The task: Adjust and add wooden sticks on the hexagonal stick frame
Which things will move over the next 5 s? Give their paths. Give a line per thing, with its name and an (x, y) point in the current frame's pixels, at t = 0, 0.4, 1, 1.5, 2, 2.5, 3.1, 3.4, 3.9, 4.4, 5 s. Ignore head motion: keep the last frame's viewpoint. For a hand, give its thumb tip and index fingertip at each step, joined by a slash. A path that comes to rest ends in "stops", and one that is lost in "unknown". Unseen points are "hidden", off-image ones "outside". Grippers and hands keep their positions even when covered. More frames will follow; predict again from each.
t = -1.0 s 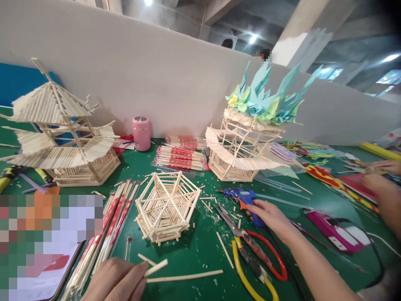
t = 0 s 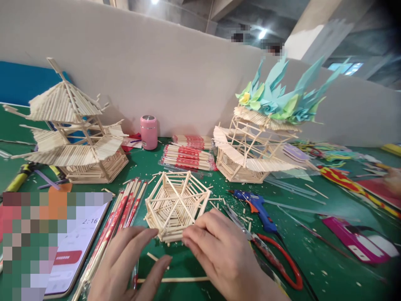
short wooden stick: (174, 237) (173, 233) (174, 231) (183, 230) (183, 229) (184, 229) stops
left hand: (163, 254)/(156, 230) (161, 241)/(161, 223) (158, 237)/(165, 230) (161, 236)/(166, 232) (163, 236)/(168, 232) (168, 236)/(171, 228) (178, 230)/(183, 227) (177, 230)/(183, 228) (177, 229)/(184, 229) stops
right hand: (190, 232)/(187, 243) (188, 228)/(185, 237) (186, 226)/(181, 232) (209, 229)/(201, 220) (205, 230)/(199, 216) (204, 230)/(199, 217) (204, 231)/(199, 217) (204, 232)/(199, 217) (203, 232)/(199, 217) (202, 229)/(199, 217) (200, 229)/(199, 217)

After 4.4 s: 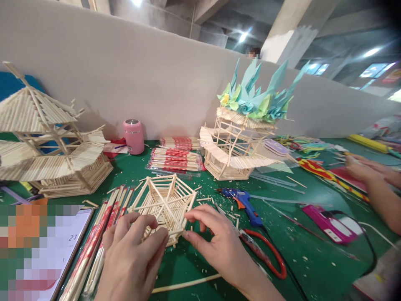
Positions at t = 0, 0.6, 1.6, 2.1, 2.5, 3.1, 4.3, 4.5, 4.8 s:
short wooden stick: (171, 232) (171, 234) (170, 234) (170, 234) (165, 236) (153, 237) (156, 236) (156, 236) (163, 235)
left hand: (160, 236)/(167, 237) (159, 237)/(167, 237) (162, 238)/(168, 236) (162, 238)/(167, 235) (142, 255)/(142, 233) (141, 250)/(143, 234) (141, 245)/(151, 240) (142, 245)/(151, 239) (144, 250)/(149, 236)
right hand: (187, 232)/(184, 221) (185, 233)/(184, 221) (185, 234)/(183, 220) (186, 234)/(183, 220) (189, 234)/(183, 219) (166, 232)/(160, 236) (166, 232)/(160, 237) (166, 231)/(160, 238) (177, 235)/(170, 222)

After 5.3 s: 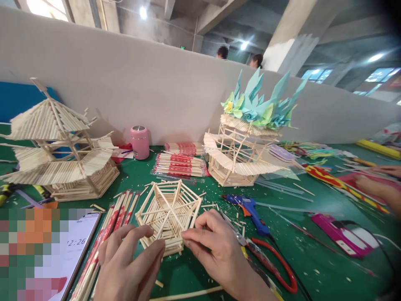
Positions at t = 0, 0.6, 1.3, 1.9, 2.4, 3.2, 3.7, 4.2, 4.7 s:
short wooden stick: (173, 241) (173, 240) (173, 244) (170, 248) (172, 249) (170, 246) (170, 245) (174, 245) (173, 243)
left hand: (153, 247)/(162, 244) (157, 250)/(162, 241) (161, 245)/(164, 243) (144, 249)/(143, 241) (158, 251)/(163, 246) (158, 250)/(164, 246) (158, 251)/(164, 247) (157, 250)/(165, 245) (148, 254)/(153, 227)
right hand: (188, 235)/(182, 236) (188, 236)/(181, 237) (186, 240)/(179, 236) (186, 240)/(178, 232) (183, 239)/(178, 240) (180, 238)/(177, 246) (182, 240)/(175, 242) (181, 246)/(175, 237) (183, 244)/(177, 235)

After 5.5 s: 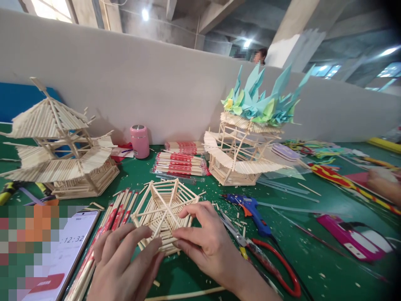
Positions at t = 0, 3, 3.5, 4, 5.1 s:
long wooden stick: (183, 293) (183, 293) (174, 299) (217, 226) (143, 272)
right hand: (178, 238)/(173, 238) (238, 220)/(248, 196) (191, 294)/(186, 296) (212, 244)/(202, 236) (177, 261)/(172, 259)

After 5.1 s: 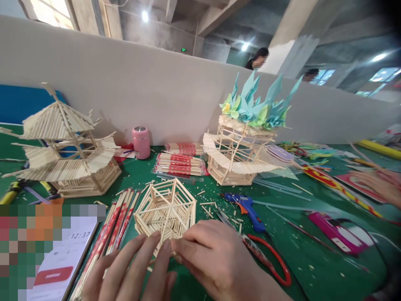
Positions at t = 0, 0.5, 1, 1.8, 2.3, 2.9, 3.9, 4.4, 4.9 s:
long wooden stick: (150, 260) (154, 249) (141, 248) (123, 247) (124, 241) stops
right hand: (181, 250)/(176, 250) (207, 232)/(199, 225) (209, 224)/(202, 222) (187, 246)/(182, 247) (203, 246)/(199, 236) (192, 249)/(185, 239) (190, 243)/(184, 238) stops

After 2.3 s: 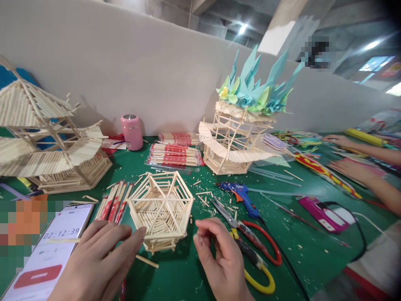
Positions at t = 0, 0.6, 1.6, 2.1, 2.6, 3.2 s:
right hand: (199, 237)/(195, 227) (188, 241)/(180, 231) (186, 234)/(180, 230) (185, 234)/(179, 230) (185, 234)/(179, 230) (262, 246)/(259, 238)

